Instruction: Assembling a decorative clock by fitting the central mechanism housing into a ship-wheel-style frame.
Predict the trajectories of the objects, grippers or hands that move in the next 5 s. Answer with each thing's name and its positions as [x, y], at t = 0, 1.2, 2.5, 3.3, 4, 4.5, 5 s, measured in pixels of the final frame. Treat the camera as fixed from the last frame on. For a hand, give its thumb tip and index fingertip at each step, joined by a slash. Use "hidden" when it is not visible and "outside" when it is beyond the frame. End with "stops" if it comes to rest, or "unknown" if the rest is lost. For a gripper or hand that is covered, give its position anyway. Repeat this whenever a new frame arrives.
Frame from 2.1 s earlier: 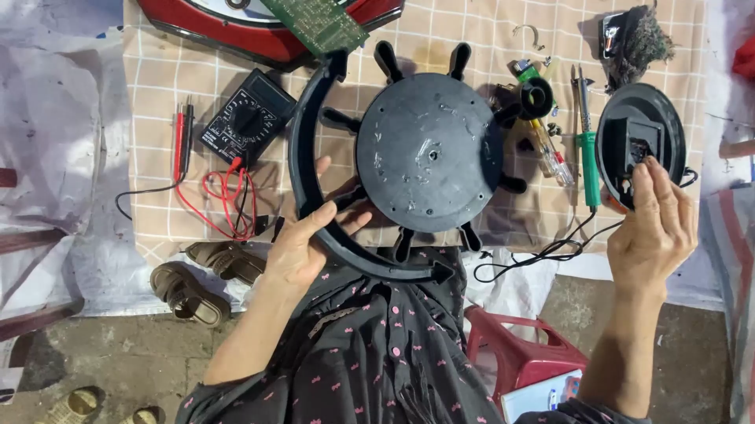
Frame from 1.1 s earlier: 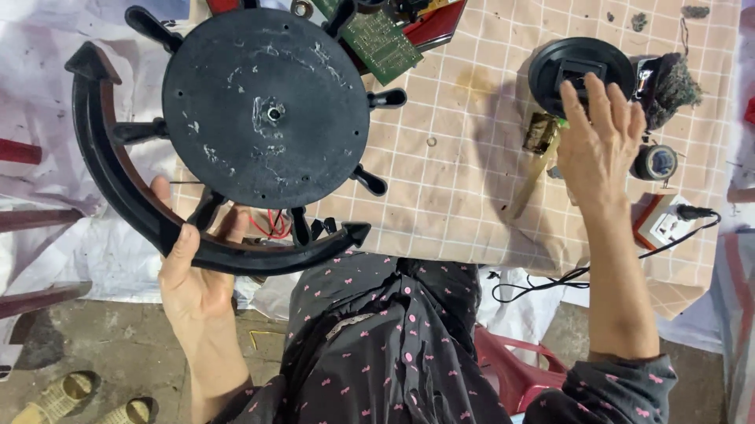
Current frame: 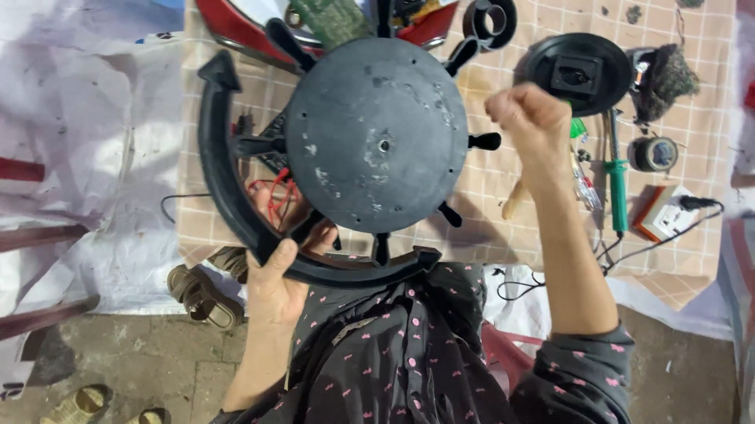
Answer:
black ship-wheel and anchor clock frame: [360, 159] [445, 179] [454, 189] [471, 201] [465, 202] [463, 201] [443, 180]
large black disc with glue marks: [377, 137] [460, 161] [470, 177] [494, 186] [485, 193] [480, 192] [459, 168]
left hand: [299, 233]/[269, 191] [373, 244]/[352, 196] [380, 251]/[363, 202] [396, 256]/[384, 214] [388, 251]/[378, 212] [384, 250]/[375, 208] [381, 244]/[360, 201]
right hand: [488, 93]/[489, 98] [433, 242]/[452, 189] [488, 247]/[523, 136] [412, 239]/[414, 160] [420, 265]/[392, 226] [420, 272]/[391, 243] [532, 182]/[539, 151]

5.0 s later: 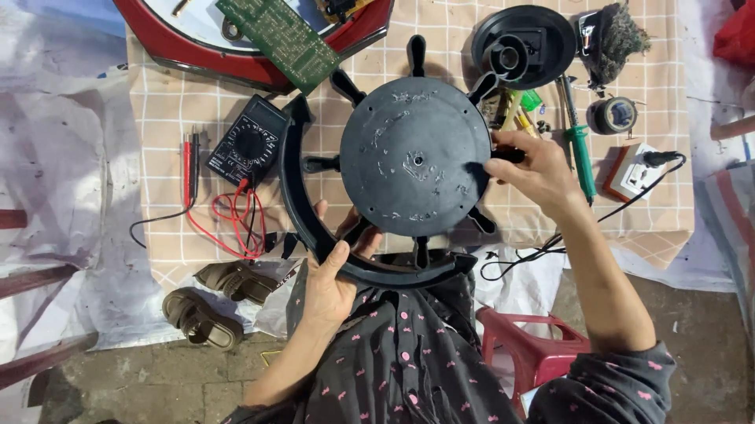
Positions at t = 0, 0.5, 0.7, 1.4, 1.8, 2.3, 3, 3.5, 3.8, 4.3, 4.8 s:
black ship-wheel and anchor clock frame: [403, 171] [404, 169] [404, 169] [402, 168] [403, 161] [404, 151] [412, 146] stops
large black disc with glue marks: [416, 157] [417, 155] [417, 155] [409, 155] [409, 148] [410, 136] [418, 131] [418, 132] [420, 131] stops
round black clock mechanism housing: [523, 46] [523, 46] [523, 46] [523, 46] [523, 46] [552, 35] stops
long yellowish glue stick: [507, 118] [507, 118] [507, 118] [507, 118] [507, 118] [507, 118] [507, 118] [532, 119] [541, 122] [534, 118] [534, 118]
left hand: [348, 242]/[324, 203] [353, 242]/[327, 202] [353, 243]/[327, 204] [357, 246]/[339, 211] [368, 251]/[353, 215] [389, 240]/[371, 209] [399, 243]/[396, 225] [404, 245]/[399, 219] [414, 245]/[402, 269] [385, 195]/[365, 156] [393, 190]/[354, 127]
right hand: [493, 161]/[497, 130] [467, 147]/[486, 154] [454, 143]/[468, 152] [453, 142]/[470, 143] [553, 67]/[570, 59] [574, 55]/[577, 58] [518, 107]/[526, 79] [507, 130]/[512, 92] [527, 128]/[535, 80] [485, 162]/[500, 123] [461, 179]/[487, 119]

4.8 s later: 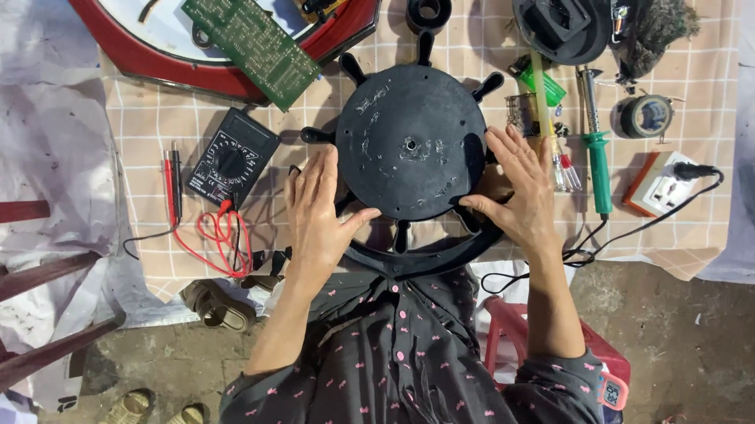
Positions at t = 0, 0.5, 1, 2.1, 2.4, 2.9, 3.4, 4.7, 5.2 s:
large black disc with glue marks: [410, 143] [410, 143] [410, 143] [436, 128] [460, 106] [462, 93] [455, 92] [445, 86] [447, 102]
left hand: [380, 211]/[333, 150] [380, 212]/[345, 157] [381, 209]/[349, 158] [380, 194]/[373, 169] [377, 129]/[363, 116] [358, 93]/[347, 101] [360, 90]/[349, 101] [372, 127]/[351, 118] [396, 193]/[381, 188]
right hand: [454, 201]/[485, 134] [456, 198]/[484, 138] [456, 195]/[482, 139] [496, 179]/[525, 130] [568, 102]/[566, 83] [550, 102]/[561, 62] [543, 106]/[557, 65] [583, 107]/[565, 85] [522, 133]/[549, 78]

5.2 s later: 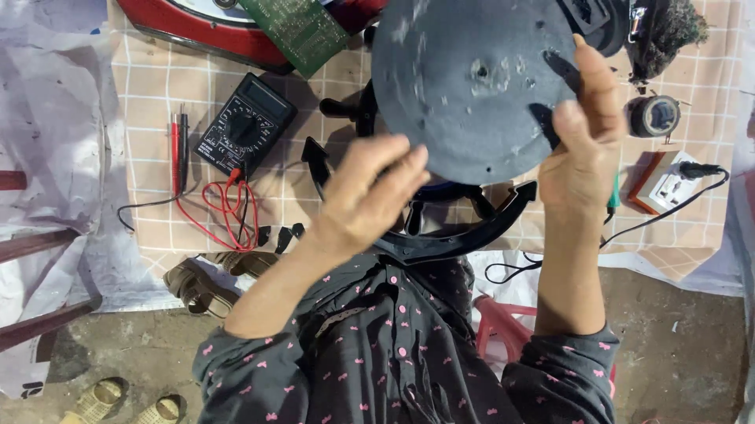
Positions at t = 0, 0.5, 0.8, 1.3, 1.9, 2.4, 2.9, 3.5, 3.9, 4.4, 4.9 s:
large black disc with glue marks: [478, 77] [476, 196] [470, 189] [427, 164] [430, 131] [435, 121] stops
left hand: [427, 160]/[419, 149] [428, 113]/[427, 70] [428, 158]/[437, 131] [382, 171]/[361, 140] [360, 133]/[355, 107] [367, 126]/[360, 97] [364, 127]/[357, 96] [400, 174]/[371, 105] [403, 198]/[375, 111] [405, 195]/[378, 118] [407, 195]/[379, 122]
right hand: [559, 107]/[587, 54] [500, 97]/[472, 80] [491, 76]/[457, 55] [489, 180]/[503, 151] [492, 131]/[511, 100] [494, 121]/[511, 90] [486, 121]/[507, 87] [498, 148]/[529, 99] [487, 173]/[513, 112] [485, 168]/[511, 109] [487, 163]/[510, 105]

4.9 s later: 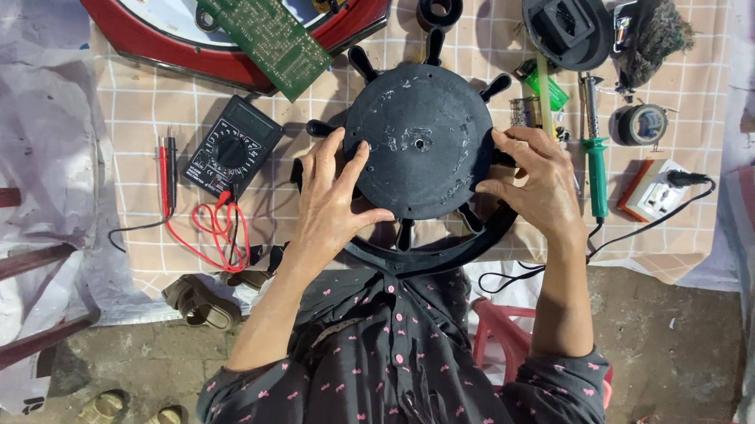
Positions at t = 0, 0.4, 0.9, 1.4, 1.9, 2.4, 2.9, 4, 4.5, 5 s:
large black disc with glue marks: [419, 143] [417, 140] [419, 135] [419, 141] [422, 153] [421, 158] [422, 153] [421, 135] [421, 144] [421, 144]
right hand: [475, 182]/[496, 126] [470, 188]/[492, 129] [471, 183]/[492, 129] [468, 192]/[493, 129] [469, 197]/[494, 138] [469, 199]/[492, 141] [469, 196]/[497, 133] [465, 195]/[489, 129] [506, 146]/[528, 113] [593, 62]/[592, 70]

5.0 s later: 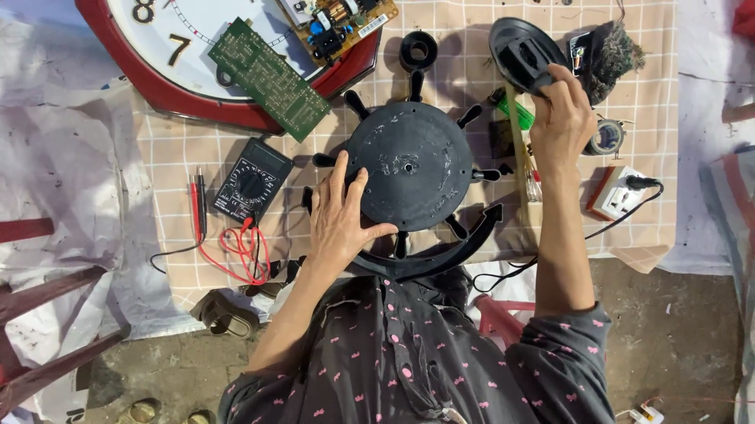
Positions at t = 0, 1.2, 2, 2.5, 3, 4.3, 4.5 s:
round black clock mechanism housing: [528, 57] [436, 158] [418, 119] [414, 160] [412, 164] stops
left hand: [397, 231]/[365, 171] [369, 201]/[360, 172] [369, 145]/[360, 112] [374, 175]/[364, 151] [374, 183]/[364, 160] [367, 179]/[361, 156] [361, 186]/[355, 163]
right hand: [547, 91]/[546, 98] [475, 172]/[479, 164] [471, 123]/[473, 87] [448, 156]/[458, 137] [448, 159]/[457, 141] [453, 153]/[453, 137] [491, 164]/[488, 148]

